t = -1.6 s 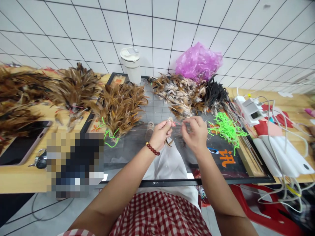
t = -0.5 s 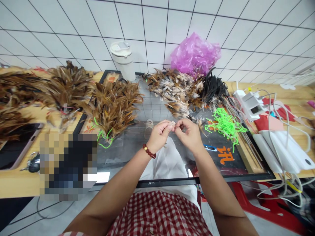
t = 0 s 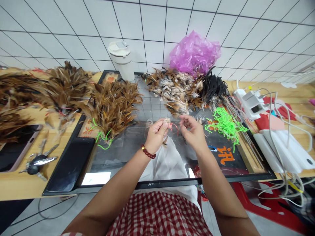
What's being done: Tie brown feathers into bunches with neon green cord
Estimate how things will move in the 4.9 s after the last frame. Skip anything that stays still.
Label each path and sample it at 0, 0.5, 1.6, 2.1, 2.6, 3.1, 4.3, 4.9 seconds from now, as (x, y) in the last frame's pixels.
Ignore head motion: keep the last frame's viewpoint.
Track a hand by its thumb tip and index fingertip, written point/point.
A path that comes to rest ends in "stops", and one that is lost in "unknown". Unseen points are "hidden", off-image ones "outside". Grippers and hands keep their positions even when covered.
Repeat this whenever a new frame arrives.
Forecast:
brown feather bunch with pink tie: (166, 130) (169, 128) (167, 128) (155, 130) (160, 130) (167, 126) (172, 146) (166, 134)
left hand: (170, 123)/(171, 129) (174, 126)/(173, 131) (172, 124)/(172, 129) (160, 118)/(158, 121) (164, 119)/(164, 124) (170, 123)/(170, 129) (184, 146)/(178, 152) (173, 126)/(173, 132)
right hand: (180, 126)/(177, 121) (175, 127)/(174, 130) (176, 127)/(175, 129) (180, 125)/(180, 126) (169, 131)/(168, 122) (175, 127)/(174, 130) (177, 130)/(175, 134) (175, 130)/(174, 134)

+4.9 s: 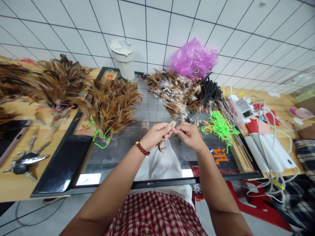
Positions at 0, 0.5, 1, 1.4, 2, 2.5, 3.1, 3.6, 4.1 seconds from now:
brown feather bunch with pink tie: (166, 134) (171, 143) (168, 126) (169, 131) (171, 137) (171, 134) (169, 124) (166, 136) (172, 139)
left hand: (174, 126)/(174, 132) (181, 138)/(175, 143) (169, 125)/(169, 132) (169, 131)/(169, 137) (178, 133)/(175, 142) (171, 135)/(171, 136) (170, 122)/(172, 129) (172, 124)/(170, 131) (176, 133)/(174, 141)
right hand: (175, 130)/(173, 135) (170, 135)/(171, 138) (178, 127)/(177, 128) (175, 131)/(172, 130) (177, 128)/(176, 131) (172, 133)/(172, 136) (173, 129)/(172, 129) (177, 125)/(177, 128) (175, 129)/(174, 130)

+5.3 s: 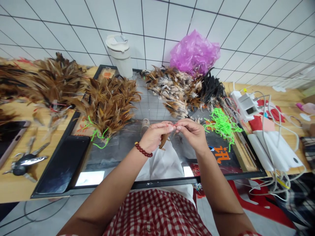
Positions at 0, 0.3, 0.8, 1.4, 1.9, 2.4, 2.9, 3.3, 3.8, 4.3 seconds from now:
brown feather bunch with pink tie: (165, 136) (165, 137) (164, 129) (167, 122) (171, 122) (171, 121) (173, 116) (175, 117) (179, 127) (179, 123)
left hand: (175, 129)/(174, 127) (175, 128)/(175, 129) (174, 129)/(175, 129) (171, 130)/(173, 128) (169, 126)/(173, 124) (170, 129)/(172, 126) (175, 132)/(177, 131) (177, 128)/(174, 132) (180, 138)/(180, 139) (181, 138)/(179, 141)
right hand: (178, 127)/(175, 127) (178, 129)/(174, 121) (178, 129)/(175, 127) (174, 127)/(176, 122) (168, 132)/(172, 124) (174, 128)/(173, 125) (183, 123)/(182, 121) (185, 121)/(182, 121) (183, 124)/(181, 125) (189, 121)/(187, 124)

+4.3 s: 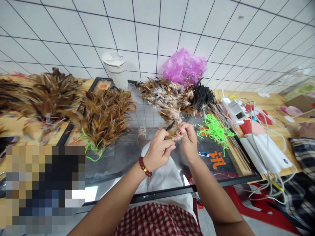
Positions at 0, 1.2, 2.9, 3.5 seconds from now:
brown feather bunch with pink tie: (173, 132) (167, 130) (126, 108) hidden
left hand: (175, 146)/(174, 149) (160, 127)/(159, 131) (133, 122)/(137, 120) (165, 126)/(167, 124)
right hand: (182, 129)/(180, 132) (174, 133)/(174, 136) (160, 152)/(153, 153) (180, 120)/(178, 119)

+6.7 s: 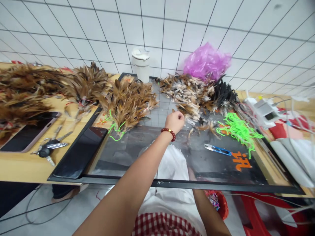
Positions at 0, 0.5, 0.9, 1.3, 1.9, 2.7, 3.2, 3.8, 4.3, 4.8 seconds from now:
small brown and white feather bunch: hidden hidden hidden hidden (186, 106) (188, 109) (189, 111) (183, 112) (183, 111) (177, 105)
short pale green cord: hidden hidden hidden (177, 119) (179, 132) (181, 135) (184, 137) (181, 135) stops
left hand: (183, 118)/(185, 119) (182, 116)/(182, 113) (180, 115)/(178, 109) (175, 112)/(173, 106) (182, 113)/(183, 114) (189, 117)/(189, 118) (190, 121)/(192, 121) (185, 118)/(185, 119) (185, 120)/(183, 121) (181, 115)/(180, 116)

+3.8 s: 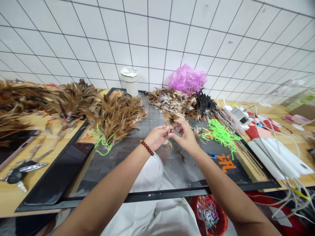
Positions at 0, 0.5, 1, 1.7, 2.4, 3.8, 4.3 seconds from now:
small brown and white feather bunch: (170, 121) (170, 121) (164, 116) (173, 123) (167, 118) stops
right hand: (171, 132)/(174, 121) (170, 134)/(173, 119) (184, 132)/(184, 132) (178, 133)/(178, 134) (184, 131)/(182, 132) (196, 124)/(196, 125) (199, 125)/(198, 126)

